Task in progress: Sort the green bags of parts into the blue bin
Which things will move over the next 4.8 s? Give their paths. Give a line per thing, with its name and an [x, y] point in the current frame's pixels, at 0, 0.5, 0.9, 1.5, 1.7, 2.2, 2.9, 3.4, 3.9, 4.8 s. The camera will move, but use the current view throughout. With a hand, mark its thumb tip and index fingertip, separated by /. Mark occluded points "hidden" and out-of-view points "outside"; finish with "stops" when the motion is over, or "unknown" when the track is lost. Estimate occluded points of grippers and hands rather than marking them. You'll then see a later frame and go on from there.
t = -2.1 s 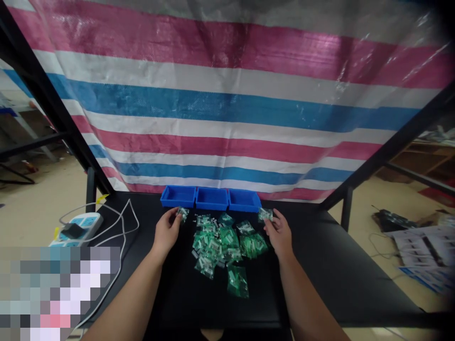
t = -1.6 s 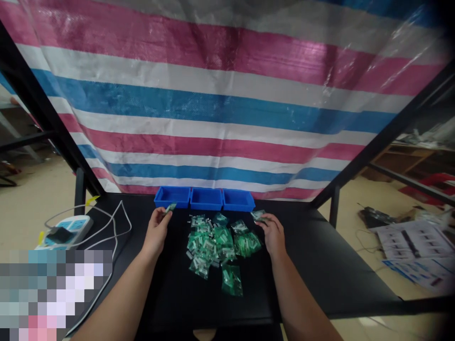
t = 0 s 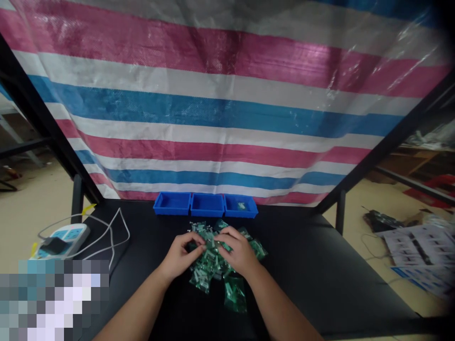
small green bag of parts: [210, 243] [244, 202] [242, 206] [242, 206] [242, 206] hidden hidden hidden hidden hidden
small green bag of parts: [221, 225] [221, 225] [221, 225] [224, 226] [228, 214] [238, 203] hidden hidden hidden hidden
small green bag of parts: hidden hidden hidden hidden hidden hidden hidden hidden [229, 212] [238, 204]
left hand: [205, 247]/[204, 245] [196, 235]/[195, 237] [192, 225]/[191, 226] [196, 228]/[195, 218] [198, 230]/[198, 222] [194, 228]/[195, 224] [205, 245]/[208, 234] [206, 233]/[207, 232] [201, 233]/[204, 229] [199, 232]/[202, 231]
right hand: [219, 244]/[211, 239] [248, 204]/[248, 206] [228, 223]/[229, 221] [230, 226]/[227, 223] [233, 215]/[234, 214] [240, 212]/[243, 215] [238, 212]/[238, 212] [225, 223]/[225, 219] [233, 217]/[234, 217] [244, 232]/[242, 228]

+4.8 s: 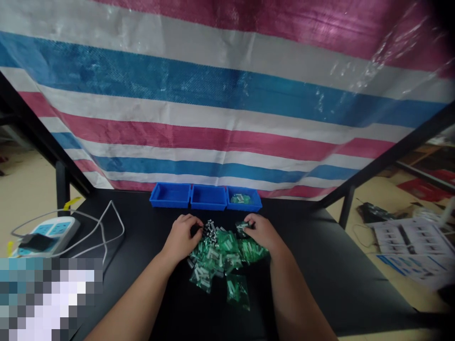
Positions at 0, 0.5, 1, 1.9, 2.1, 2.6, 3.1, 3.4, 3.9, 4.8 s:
small green bag of parts: [242, 228] [252, 198] [244, 198] hidden hidden hidden hidden hidden hidden hidden
green bag of parts: [227, 240] [227, 240] [225, 239] [249, 196] [244, 198] [244, 198] hidden hidden hidden hidden
green bag of parts: hidden hidden hidden [206, 250] [206, 250] [211, 239] [239, 205] [242, 197] [242, 197] hidden
green bag of parts: hidden hidden hidden hidden hidden hidden [228, 241] [228, 241] [225, 239] [244, 197]
left hand: [200, 229]/[203, 227] [191, 229]/[197, 221] [192, 226]/[199, 219] [197, 236]/[202, 234] [196, 245]/[202, 237] [200, 238]/[201, 236] [201, 227]/[202, 222] [199, 231]/[202, 227] stops
right hand: [247, 228]/[245, 223] [251, 203]/[261, 206] [231, 242]/[226, 233] [250, 205]/[255, 207] [245, 208]/[254, 217] [224, 231]/[222, 226] [244, 210]/[245, 210] [246, 205]/[254, 207] [231, 236]/[227, 232] [252, 211]/[255, 212]

